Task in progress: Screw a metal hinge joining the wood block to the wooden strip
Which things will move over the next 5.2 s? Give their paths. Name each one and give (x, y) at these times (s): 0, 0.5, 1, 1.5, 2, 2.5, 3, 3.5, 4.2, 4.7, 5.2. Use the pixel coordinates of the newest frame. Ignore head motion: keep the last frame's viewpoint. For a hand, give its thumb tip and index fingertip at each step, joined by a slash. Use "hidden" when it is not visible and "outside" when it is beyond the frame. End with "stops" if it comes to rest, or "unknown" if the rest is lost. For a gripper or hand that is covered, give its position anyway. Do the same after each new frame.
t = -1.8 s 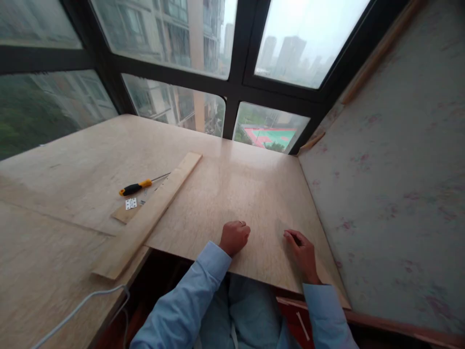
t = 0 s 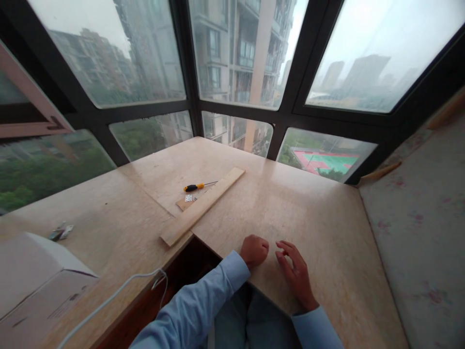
long wooden strip: (207, 202) (207, 202) (207, 202) (210, 196) (217, 189) (289, 222) (332, 253) (341, 277) (341, 277) (341, 277) (310, 240)
left hand: (263, 248)/(267, 254) (193, 226)/(197, 223) (194, 230)/(175, 207) (197, 224)/(186, 208) (203, 225)/(191, 208) (276, 264)/(259, 244) (306, 296)/(288, 267) (322, 323)/(302, 282) (328, 340)/(322, 302) (318, 345)/(323, 312) (285, 297)/(291, 291)
right hand: (279, 254)/(275, 246) (274, 256)/(271, 252) (274, 257)/(271, 254) (274, 256)/(271, 254) (274, 256)/(271, 254) (311, 278)/(307, 266) (316, 278)/(311, 269) (343, 295)/(334, 281) (351, 297)/(342, 285) (355, 307)/(349, 295) (323, 287)/(328, 300)

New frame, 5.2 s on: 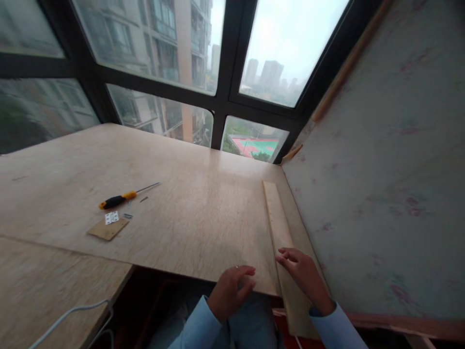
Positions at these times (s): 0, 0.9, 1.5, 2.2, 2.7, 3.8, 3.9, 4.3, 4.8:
small metal hinge: (111, 218) (111, 218) (108, 221) (116, 210) (161, 203) (271, 213) stops
left hand: (252, 282)/(255, 272) (122, 230)/(110, 220) (117, 222)/(110, 209) (124, 213)/(113, 204) (159, 208)/(153, 199) (278, 217)/(271, 211) (277, 216)/(271, 209) (276, 214)/(274, 206) (271, 210)/(267, 205)
right hand: (276, 256)/(280, 264) (213, 244)/(220, 252) (217, 241)/(220, 246) (217, 240)/(220, 246) (218, 240)/(221, 247) (273, 220)/(272, 209) (273, 218)/(271, 207) stops

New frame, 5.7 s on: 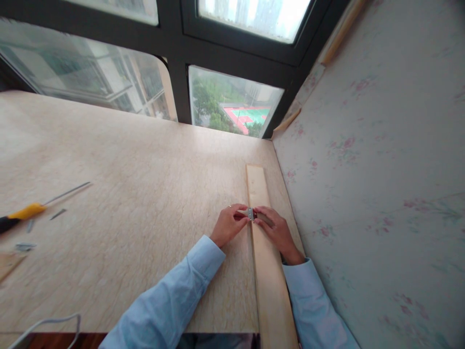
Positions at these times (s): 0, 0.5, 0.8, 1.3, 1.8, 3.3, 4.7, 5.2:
small metal screw: (58, 213) (58, 213) (58, 213) (58, 213) (58, 213) (58, 213) (52, 218) (88, 228)
left hand: (248, 219)/(249, 210) (250, 222)/(253, 210) (251, 225)/(256, 212) (251, 224)/(255, 213) (250, 225)/(255, 213) (234, 218)/(237, 215) unknown
right hand: (256, 219)/(253, 209) (255, 221)/(254, 209) (255, 221)/(255, 208) (255, 221)/(254, 210) (257, 220)/(255, 211) (280, 207)/(281, 206) (52, 224)/(53, 225) (89, 226)/(73, 213)

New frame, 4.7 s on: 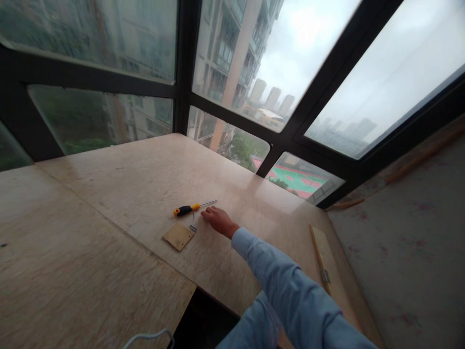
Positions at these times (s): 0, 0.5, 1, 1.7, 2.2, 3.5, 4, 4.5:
small metal screw: (202, 213) (236, 230) (286, 254) (352, 280) (355, 280) (330, 266) hidden hidden
right hand: (207, 218)/(203, 218) (226, 227)/(218, 215) (291, 256)/(287, 254) (360, 291)/(352, 279) (370, 285)/(358, 277) (337, 271)/(328, 265) stops

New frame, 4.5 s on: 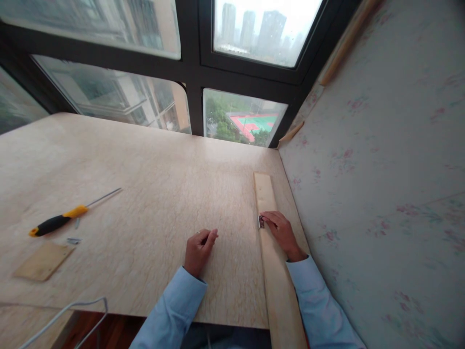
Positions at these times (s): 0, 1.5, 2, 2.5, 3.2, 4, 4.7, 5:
yellow and black screwdriver: (76, 212) (76, 212) (79, 217) (99, 185) (287, 200) (286, 200) (294, 200) (301, 201)
right hand: (265, 218)/(259, 215) (101, 225)/(86, 221) (88, 215)/(76, 220) (98, 191)/(86, 184) (287, 202)/(286, 193) (288, 201)/(286, 197) (298, 200)/(292, 197) (306, 202)/(301, 194)

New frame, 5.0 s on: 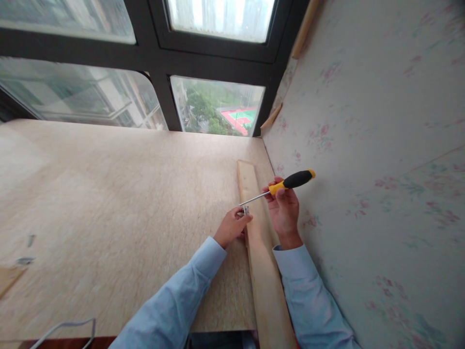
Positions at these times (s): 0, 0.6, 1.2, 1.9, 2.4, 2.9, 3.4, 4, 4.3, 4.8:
yellow and black screwdriver: (276, 188) (280, 192) (268, 195) (266, 195) (262, 195) stops
right hand: (280, 189)/(277, 181) (281, 193)/(282, 183) (268, 195)/(270, 184) (266, 197)/(268, 185) (269, 196)/(262, 183) (264, 198)/(262, 187) (261, 198)/(265, 190) (260, 199)/(267, 191) (269, 197)/(264, 182) (265, 198)/(267, 187)

